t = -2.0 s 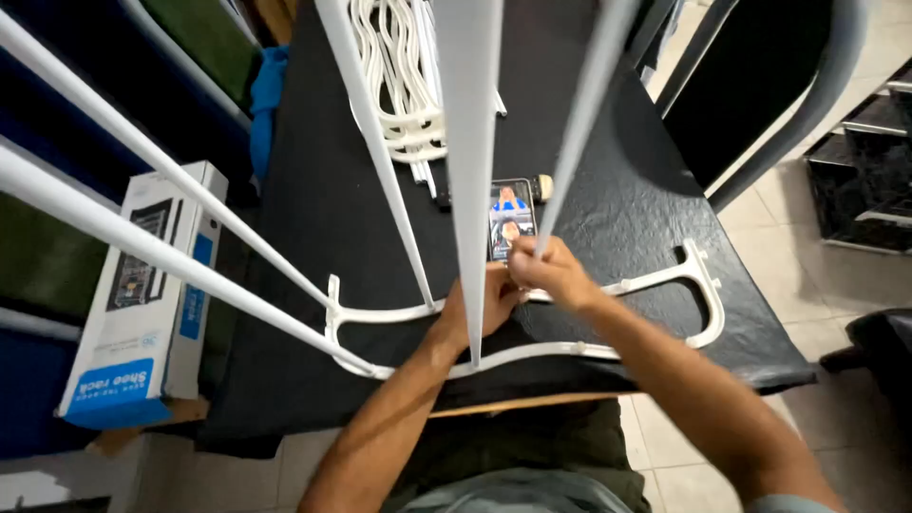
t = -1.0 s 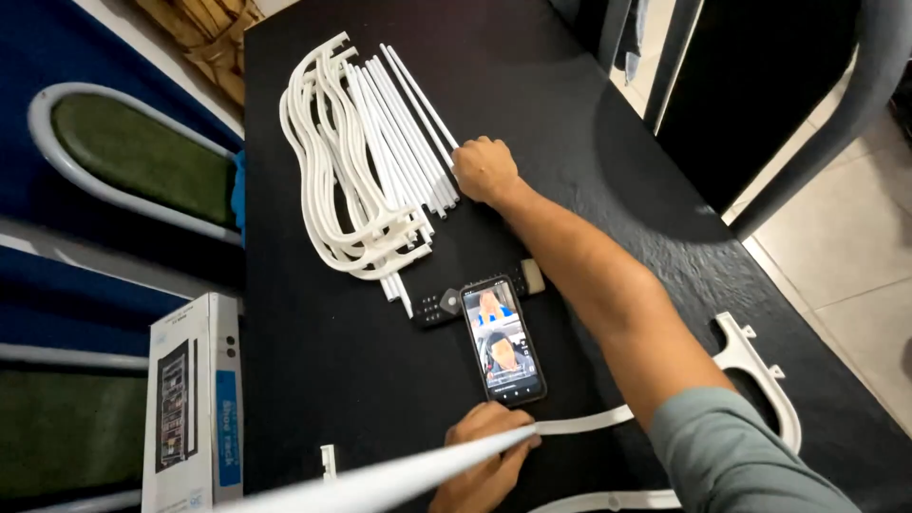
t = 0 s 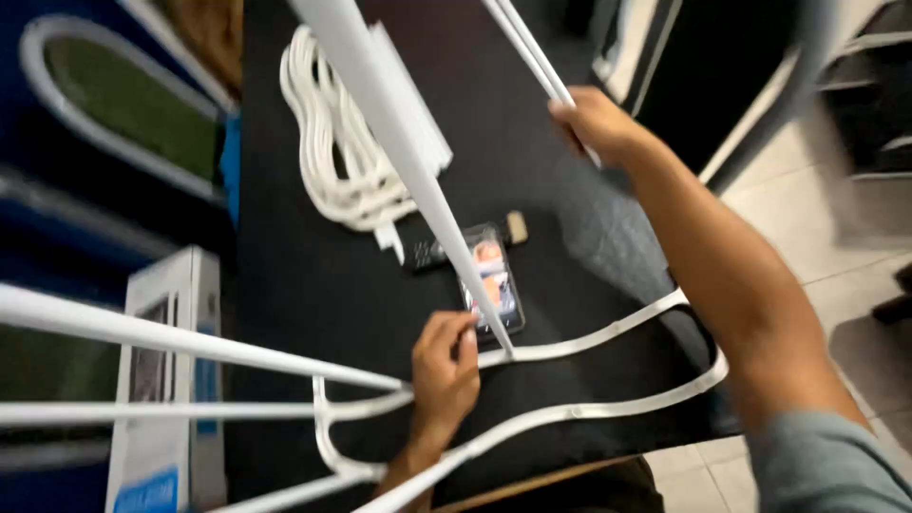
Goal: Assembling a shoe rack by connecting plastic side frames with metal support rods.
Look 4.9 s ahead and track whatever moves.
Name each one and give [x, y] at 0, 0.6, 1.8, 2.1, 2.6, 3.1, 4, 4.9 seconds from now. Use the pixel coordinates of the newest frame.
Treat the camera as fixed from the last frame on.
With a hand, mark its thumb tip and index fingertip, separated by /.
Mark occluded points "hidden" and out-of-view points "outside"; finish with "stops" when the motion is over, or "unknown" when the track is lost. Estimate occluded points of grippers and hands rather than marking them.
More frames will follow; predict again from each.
white metal rod: [539, 54] [879, 307] outside [710, 494] [696, 484] [778, 387] [820, 281] [707, 437]
white metal rod: [527, 57] [865, 295] [783, 499] outside [718, 403] [749, 322] [613, 233] [642, 291]
left hand: [466, 333]/[479, 321] [441, 356]/[462, 342] outside/[624, 501] outside outside [598, 461]/[605, 447] [571, 408]/[563, 353] [567, 415]/[571, 396]
right hand: [553, 113]/[569, 128] [787, 443]/[766, 416] outside [570, 305]/[551, 294] [561, 279]/[561, 285] [728, 417]/[722, 408] [693, 300]/[682, 332] [672, 397]/[612, 411]

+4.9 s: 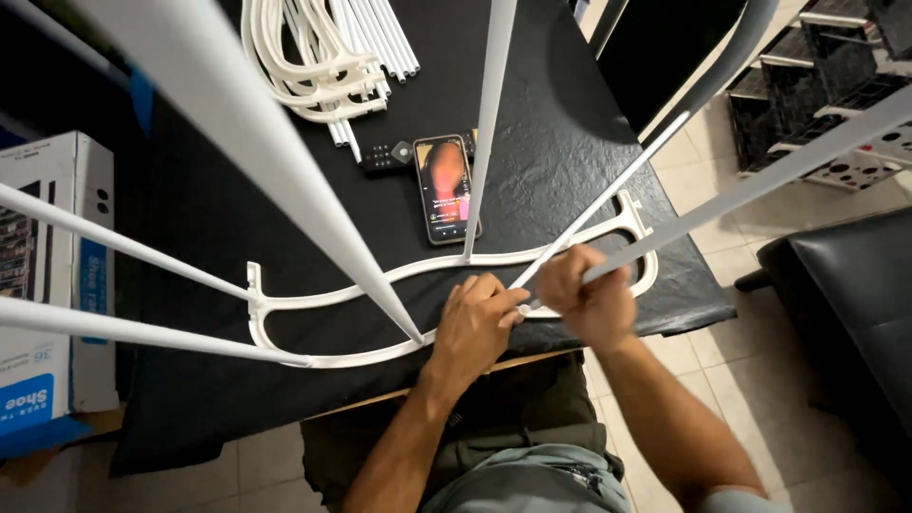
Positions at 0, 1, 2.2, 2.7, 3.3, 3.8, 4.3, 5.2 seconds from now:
white metal rod: [741, 195] [701, 272] [706, 176] stops
white metal rod: [613, 190] [589, 192] [689, 205] outside [911, 185] [765, 243] [769, 240] [796, 229]
right hand: [637, 269]/[574, 295] [581, 292]/[544, 325] [630, 231]/[630, 222] [809, 277]/[733, 288] [761, 263]/[704, 282] [754, 269]/[712, 285] [743, 264]/[698, 283] [465, 39]/[465, 35]

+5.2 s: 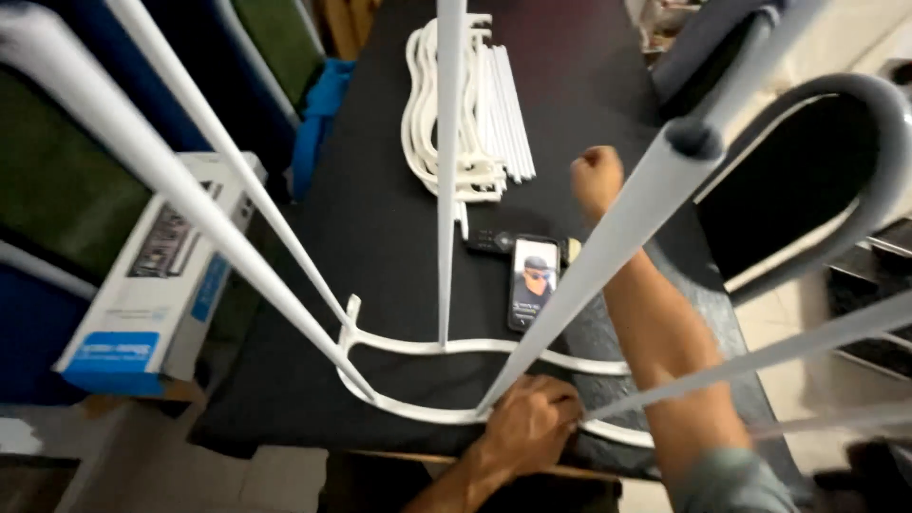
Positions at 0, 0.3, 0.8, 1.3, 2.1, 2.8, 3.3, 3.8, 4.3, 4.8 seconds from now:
white metal rod: [519, 111] [514, 111] [548, 160] [693, 118] [835, 264] [846, 261] [862, 286] [851, 266] [843, 251] [875, 292]
right hand: [579, 168]/[580, 165] [524, 183]/[525, 177] [555, 187]/[566, 188] [649, 172]/[648, 159] [754, 315]/[722, 306] [737, 328]/[698, 321] [737, 341]/[694, 337] [743, 333]/[694, 331] [727, 324]/[699, 342] [753, 341]/[705, 357]

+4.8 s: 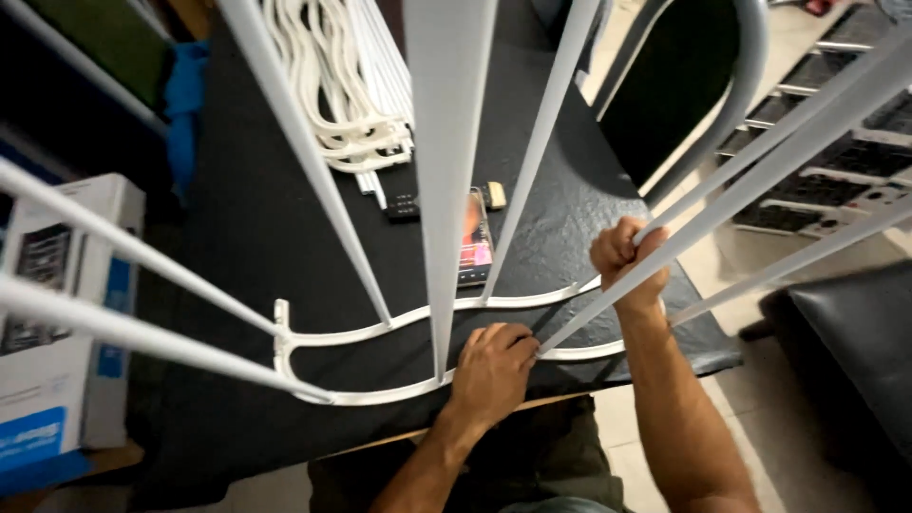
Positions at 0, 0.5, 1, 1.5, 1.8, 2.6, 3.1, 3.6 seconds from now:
white metal rod: [755, 150] [723, 147] stops
wavy white plastic side frame: [335, 78] [335, 78] [335, 78] [335, 78] [335, 78] [335, 78] [335, 78] [319, 69]
left hand: [531, 357]/[537, 346] [531, 356]/[537, 347] [535, 358]/[540, 347] [536, 357]/[540, 348] [535, 361]/[540, 348] [260, 460]/[274, 457] [236, 237]/[243, 220] [336, 131]/[339, 135]
right hand: [664, 228]/[628, 255] [564, 289]/[548, 278] [492, 243]/[472, 230] [504, 245]/[485, 235] [502, 240]/[487, 213] [486, 249]/[466, 224] [609, 297]/[586, 279] [807, 374]/[769, 352]

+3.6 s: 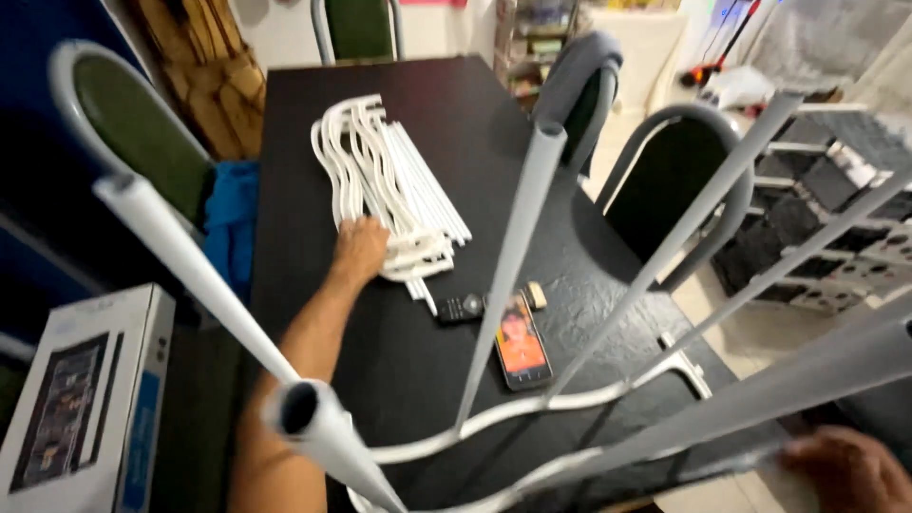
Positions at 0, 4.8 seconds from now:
left hand: [381, 235]/[382, 237] [399, 464]/[382, 477]

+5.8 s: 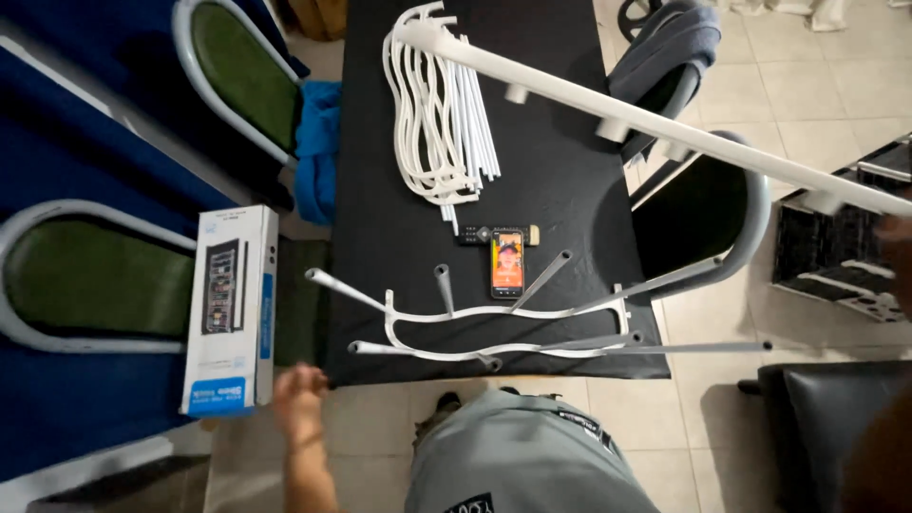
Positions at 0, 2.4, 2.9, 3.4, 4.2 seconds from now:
wavy white plastic side frame: hidden hidden [492, 237] [400, 290] [526, 324]
left hand: [309, 373]/[314, 379] [328, 409]/[315, 313] [378, 323]/[408, 245] [160, 337]/[228, 353] [224, 299]/[289, 332]

